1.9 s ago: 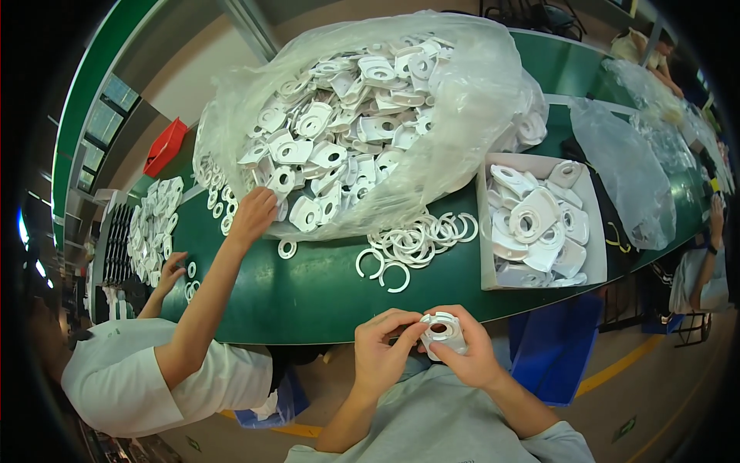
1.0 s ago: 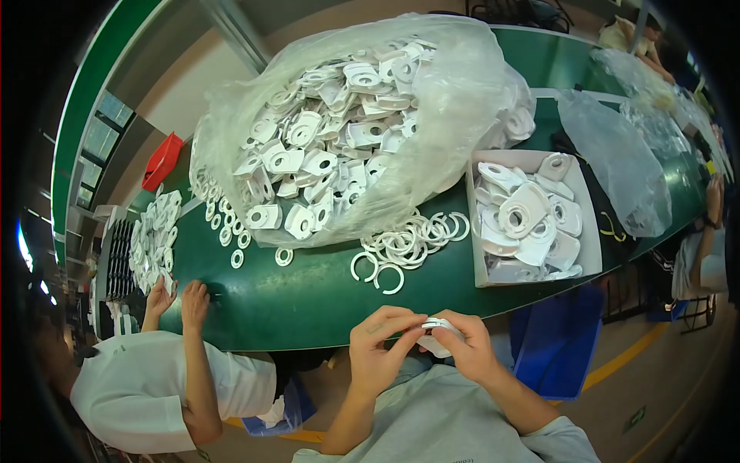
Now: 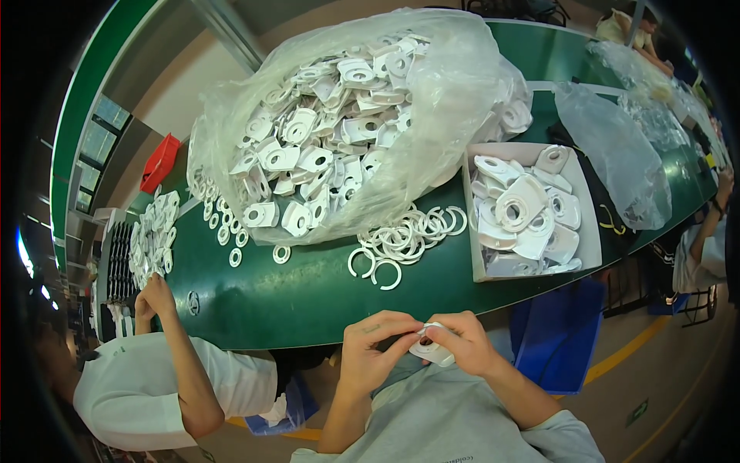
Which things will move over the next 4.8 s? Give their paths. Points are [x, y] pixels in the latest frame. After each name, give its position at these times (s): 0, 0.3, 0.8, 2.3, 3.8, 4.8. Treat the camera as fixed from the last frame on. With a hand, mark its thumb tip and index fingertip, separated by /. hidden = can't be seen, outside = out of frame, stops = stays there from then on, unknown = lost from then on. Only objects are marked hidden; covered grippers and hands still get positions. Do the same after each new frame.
white plastic plate with round hole: [434, 345] [430, 349] [432, 360] [432, 330] [562, 202] [562, 202]
small translucent plastic bag: [616, 156] [616, 156] [616, 156] [616, 156] [603, 141] [608, 155]
left hand: [412, 338]/[417, 325] [409, 340]/[414, 329] [419, 361]/[418, 351] [420, 332]/[417, 303] [569, 118]/[562, 110] [574, 126]/[581, 122]
right hand: [428, 329]/[422, 342] [427, 332]/[418, 345] [432, 361]/[425, 347] [435, 338]/[427, 312] [620, 163]/[600, 136] [572, 133]/[569, 114]

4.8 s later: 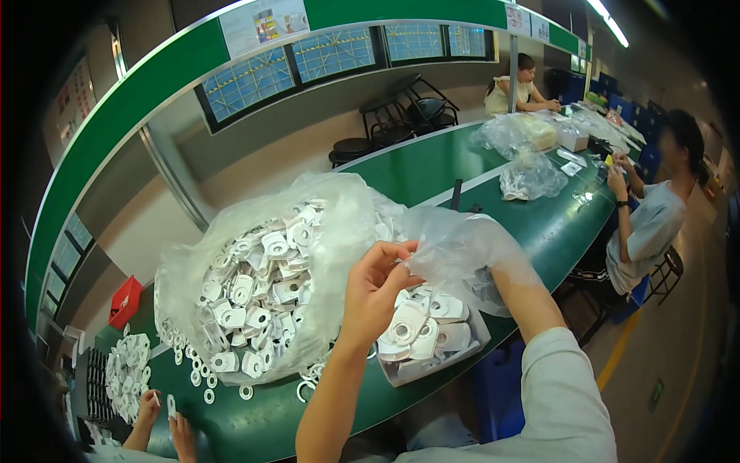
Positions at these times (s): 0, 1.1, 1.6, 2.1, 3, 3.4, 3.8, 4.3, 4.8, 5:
small translucent plastic bag: [465, 255] [515, 202] [450, 204] stops
white plastic plate with round hole: [265, 355] [265, 355] [265, 355] [265, 355] [346, 415] [350, 412] [357, 415] stops
white C-shaped plastic ring: [308, 391] [308, 391] [308, 391] [308, 391] [308, 391] [308, 391] [308, 391] [305, 388] [304, 416] [324, 419]
white round plastic washer: hidden hidden [435, 393] [365, 397] [344, 404] [346, 403] [354, 408] [363, 409] [357, 409] [357, 409]
white round plastic washer: hidden hidden [433, 393] [351, 401] [341, 397] stops
left hand: [407, 263]/[411, 257] [461, 220]/[457, 210] [394, 237]/[389, 223] [273, 406]/[272, 402] [320, 400]/[326, 393] [339, 409]/[338, 396] [348, 414]/[348, 402] [313, 400]/[306, 394] [299, 417]/[297, 412] [313, 414]/[312, 406]
right hand: [417, 261]/[421, 241] [493, 222]/[492, 211] [443, 386]/[435, 380] [361, 400]/[357, 387] [351, 399]/[344, 392] [349, 401]/[343, 382] [356, 406]/[347, 401] [368, 404]/[357, 401] stops

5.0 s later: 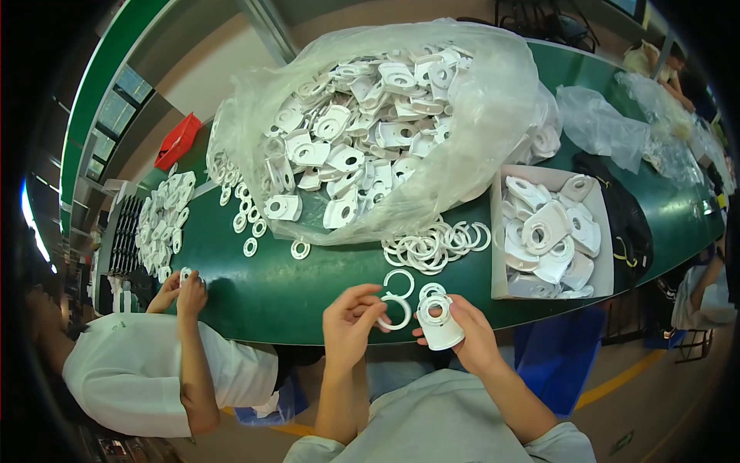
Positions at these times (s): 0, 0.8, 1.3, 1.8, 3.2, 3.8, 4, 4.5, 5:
white plastic plate with round hole: [439, 323] [431, 327] [431, 329] [440, 331] [437, 335] [587, 200] [562, 196] [524, 192] [524, 192]
white C-shaped plastic ring: [393, 313] [428, 313] [428, 318] [437, 320] [431, 327] hidden hidden hidden hidden
white round plastic washer: [435, 310] [427, 315] [428, 318] [436, 322] [430, 328] hidden hidden hidden hidden
white round plastic washer: [432, 294] [432, 294] [432, 294] [432, 294] [432, 294] [432, 294] [432, 294] [431, 294] [448, 306]
left hand: [381, 301]/[382, 291] [418, 304]/[422, 293] [405, 312]/[409, 299] [414, 327]/[419, 314] [426, 333]/[428, 310] [392, 303]/[392, 292] [395, 301]/[389, 284] [430, 314]/[430, 301] [348, 215]/[337, 203]
right hand: [453, 303]/[431, 298] [430, 328]/[421, 302] [432, 335]/[423, 302] [430, 335]/[427, 312] [452, 311]/[429, 323] [584, 210]/[587, 189] [570, 205]/[573, 182] [488, 325]/[480, 311] [450, 301]/[440, 294]

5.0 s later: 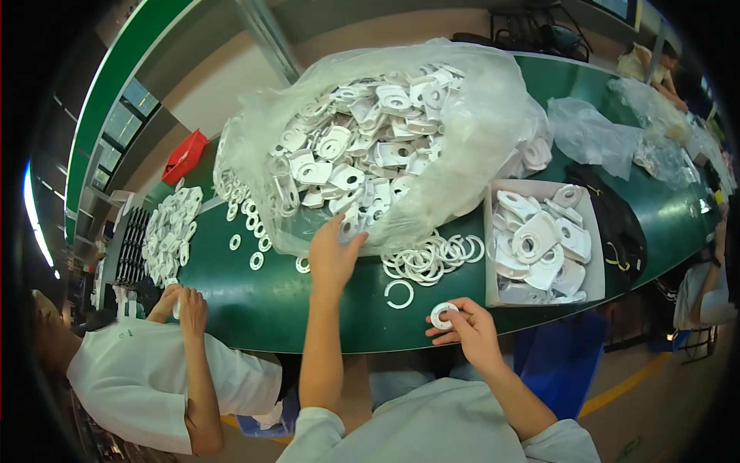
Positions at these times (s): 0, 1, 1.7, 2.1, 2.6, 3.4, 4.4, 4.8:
white plastic plate with round hole: [348, 223] [429, 337] [440, 332] [436, 337] [433, 340] [441, 338] [445, 338] [439, 346]
white C-shaped plastic ring: [399, 294] [399, 294] [400, 310] [428, 323] [427, 327] [438, 327] [443, 328] [441, 337]
white round plastic washer: [445, 316] [425, 325] [435, 320] [429, 324] [427, 328] [438, 328] [442, 330] hidden
left hand: [351, 231]/[341, 220] [417, 329]/[418, 309] [386, 297]/[389, 290] [423, 306]/[426, 300] [429, 314]/[432, 305] [416, 331]/[422, 314] [422, 331]/[423, 317] [421, 338]/[425, 327]
right hand: [448, 311]/[438, 305] [433, 327]/[423, 308] [455, 312]/[432, 309] [450, 316]/[424, 313] [432, 338]/[420, 316] [440, 343]/[433, 314] [439, 333]/[434, 321] [431, 339]/[424, 338]

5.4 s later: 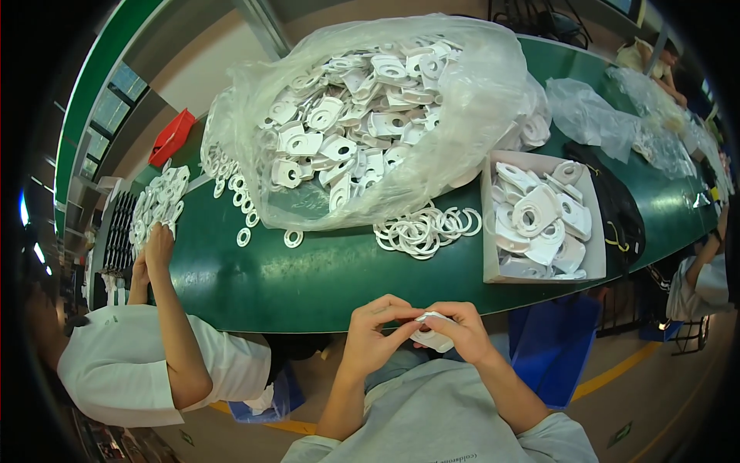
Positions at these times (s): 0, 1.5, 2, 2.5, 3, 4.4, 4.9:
small translucent plastic bag: [591, 118] [591, 118] [591, 118] [591, 118] [591, 118] [631, 97] [417, 267]
white plastic plate with round hole: [434, 332] [432, 372] [426, 325] [433, 322] [485, 302] [526, 174] hidden
white C-shaped plastic ring: [432, 321] hidden [421, 317] [429, 313] [482, 295] hidden hidden
white round plastic washer: hidden hidden [421, 317] [429, 313] [482, 295] hidden hidden
left hand: [416, 324]/[421, 310] [420, 374]/[422, 366] [422, 333]/[410, 297] [425, 332]/[421, 294] [419, 329]/[419, 300] [431, 312]/[434, 295] [433, 330]/[379, 301]
right hand: [428, 319]/[419, 324] [436, 370]/[433, 359] [442, 315]/[420, 308] [438, 334]/[426, 302] [490, 314]/[481, 280] [660, 78]/[655, 73] [426, 309]/[416, 287]

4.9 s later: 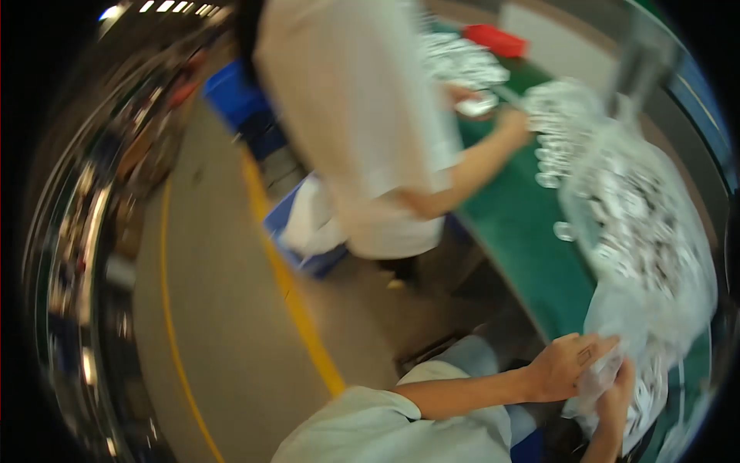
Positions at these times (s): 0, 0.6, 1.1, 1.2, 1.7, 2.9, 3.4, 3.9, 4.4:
small translucent plastic bag: [607, 341] [469, 359] [457, 375] [453, 365] [484, 373] [284, 283] hidden hidden hidden
bunch of white plastic washers: [548, 171] [548, 171] [548, 171] [548, 171] [548, 171] [548, 171] [548, 171] [548, 171] [535, 155]
left hand: [578, 381]/[597, 337] [475, 381]/[480, 367] [472, 378]/[470, 367] [453, 348]/[453, 347] [496, 377]/[511, 347] [300, 261]/[293, 265] [368, 319]/[372, 314] [470, 328]/[479, 325] [533, 180]/[542, 146]
right hand: [598, 367]/[603, 351] [498, 344]/[477, 342] [463, 368]/[451, 359] [466, 365]/[452, 352] [496, 353]/[478, 335] [465, 355]/[458, 349] [492, 455]/[488, 440] outside [547, 382]/[550, 375]

